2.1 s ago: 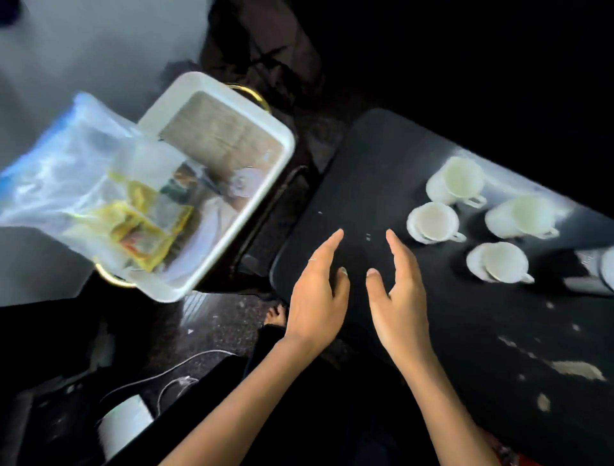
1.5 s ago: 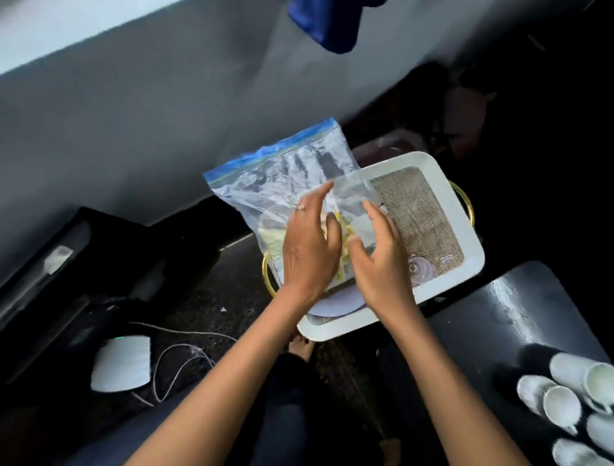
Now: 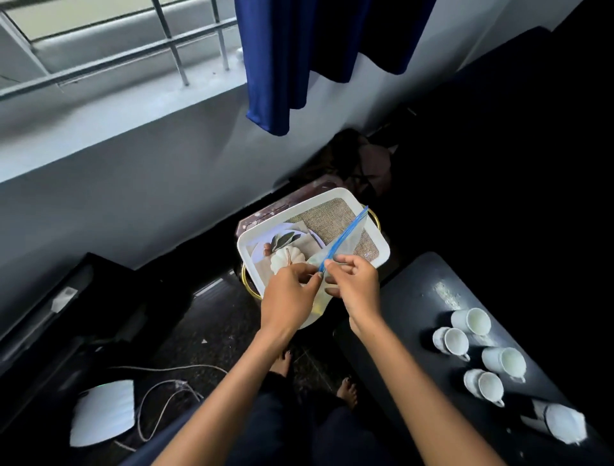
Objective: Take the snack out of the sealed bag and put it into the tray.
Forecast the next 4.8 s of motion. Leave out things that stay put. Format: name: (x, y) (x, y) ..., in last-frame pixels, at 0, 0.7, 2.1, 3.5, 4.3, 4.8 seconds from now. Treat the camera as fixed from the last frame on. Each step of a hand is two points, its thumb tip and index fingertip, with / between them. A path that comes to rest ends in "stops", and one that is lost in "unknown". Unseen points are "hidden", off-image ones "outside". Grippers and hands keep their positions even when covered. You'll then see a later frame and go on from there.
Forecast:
clear zip bag with blue seal: (328, 261) (322, 277) (328, 279) (328, 276) (334, 263) (335, 256)
left hand: (320, 270)/(323, 271) (339, 245)/(334, 248) (345, 234)/(346, 237) (337, 259)/(332, 258) (329, 275)/(319, 279) (330, 274)/(320, 282)
right hand: (326, 262)/(331, 259) (325, 279)/(325, 278) (356, 236)/(357, 238) (350, 246)/(359, 239) (350, 249)/(362, 246) (336, 270)/(342, 270)

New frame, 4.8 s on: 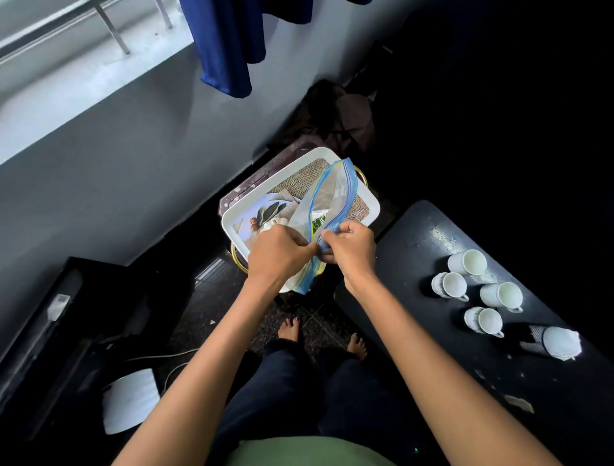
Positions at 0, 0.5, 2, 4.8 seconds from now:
clear zip bag with blue seal: (322, 221) (312, 225) (304, 213) (305, 219)
yellow soya chunks packet: hidden (306, 268) hidden (318, 231)
green snack packet: (319, 222) (309, 229) (286, 200) (289, 205)
brown mixture snack packet: hidden hidden (266, 237) (282, 250)
left hand: (317, 240)/(309, 250) (265, 223)/(269, 229) (321, 244)/(309, 232) (270, 217)/(268, 221)
right hand: (323, 235)/(330, 234) (341, 252)/(344, 254) (345, 228)/(347, 225) (313, 221)/(312, 221)

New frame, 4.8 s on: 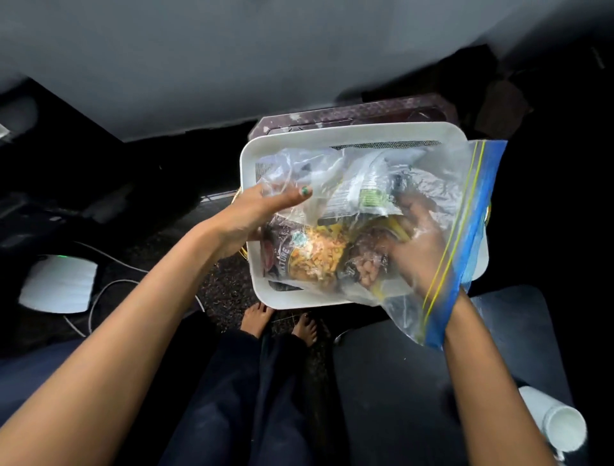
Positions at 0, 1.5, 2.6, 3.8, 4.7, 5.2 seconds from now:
clear zip bag with blue seal: (374, 226) (326, 206) (288, 209) (281, 203) (268, 195) (270, 195)
yellow soya chunks packet: (376, 252) (473, 208) (421, 183) stops
green snack packet: (363, 187) (324, 185) (303, 186) (369, 175) (411, 262) (423, 250)
brown mixture snack packet: (305, 252) (281, 239) (256, 250) (243, 255) (225, 249) (228, 251)
left hand: (319, 189)/(311, 192) (276, 162)/(273, 181) (232, 180)/(227, 181) (225, 208)/(217, 192) (204, 195)/(197, 196) (207, 197)/(207, 190)
right hand: (379, 234)/(376, 231) (485, 218)/(499, 206) (388, 212)/(419, 167) (359, 219)/(374, 200) (416, 277)/(433, 263) (404, 272)/(419, 234)

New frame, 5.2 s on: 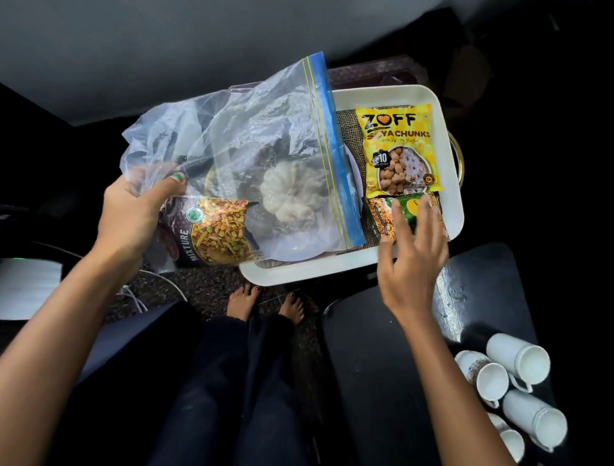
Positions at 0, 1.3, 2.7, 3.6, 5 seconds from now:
clear zip bag with blue seal: (248, 168) (279, 190) (192, 202) (210, 214) outside
brown mixture snack packet: (208, 231) (249, 245) (339, 175) (330, 150) (330, 150)
left hand: (180, 174)/(179, 167) (198, 155)/(207, 184) (89, 202)/(113, 231) (104, 199)/(115, 206) outside/(551, 438)
right hand: (387, 237)/(399, 199) (280, 207)/(281, 216) (372, 155)/(370, 191) (308, 178)/(324, 160) outside

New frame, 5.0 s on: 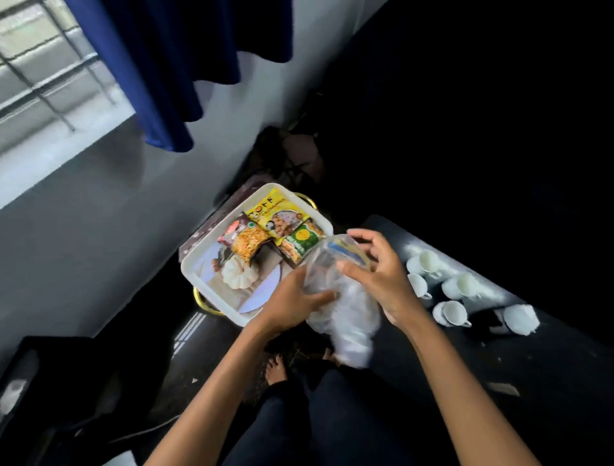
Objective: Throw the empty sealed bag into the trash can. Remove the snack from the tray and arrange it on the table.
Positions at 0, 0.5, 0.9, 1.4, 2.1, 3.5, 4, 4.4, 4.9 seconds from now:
clear zip bag with blue seal: (343, 296) (401, 284) (501, 353) (544, 414) outside outside outside stops
left hand: (339, 291)/(332, 274) (420, 294)/(416, 290) (606, 387)/(583, 377) outside outside outside outside/(551, 458) (446, 406)/(445, 377) (346, 334)/(337, 310)
right hand: (336, 265)/(344, 235) (471, 312)/(472, 275) (586, 391)/outside outside outside outside outside (475, 452)/(483, 416) (382, 359)/(381, 328)

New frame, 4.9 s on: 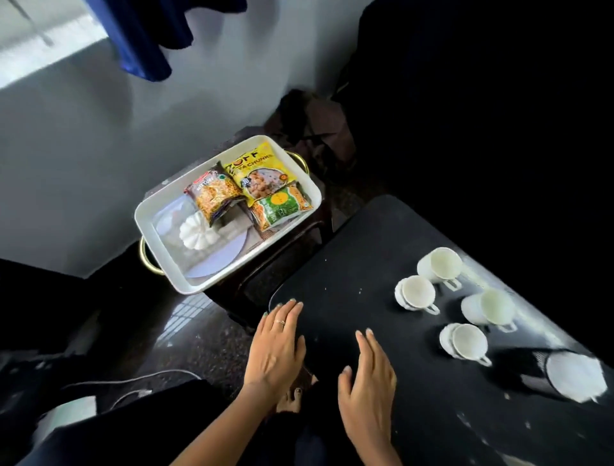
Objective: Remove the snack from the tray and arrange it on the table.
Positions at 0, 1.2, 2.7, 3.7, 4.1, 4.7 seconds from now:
green snack packet: (281, 206) (283, 203) (370, 288) (370, 340) (365, 336) (367, 329)
left hand: (301, 333)/(299, 300) (282, 223)/(271, 200) (366, 274)/(369, 273) (365, 330)/(368, 321) (352, 336)/(352, 302) (346, 338)/(358, 310)
right hand: (343, 379)/(352, 338) (283, 198)/(307, 193) (378, 310)/(389, 315) (355, 337)/(379, 340) (362, 361)/(384, 350) (346, 356)/(366, 332)

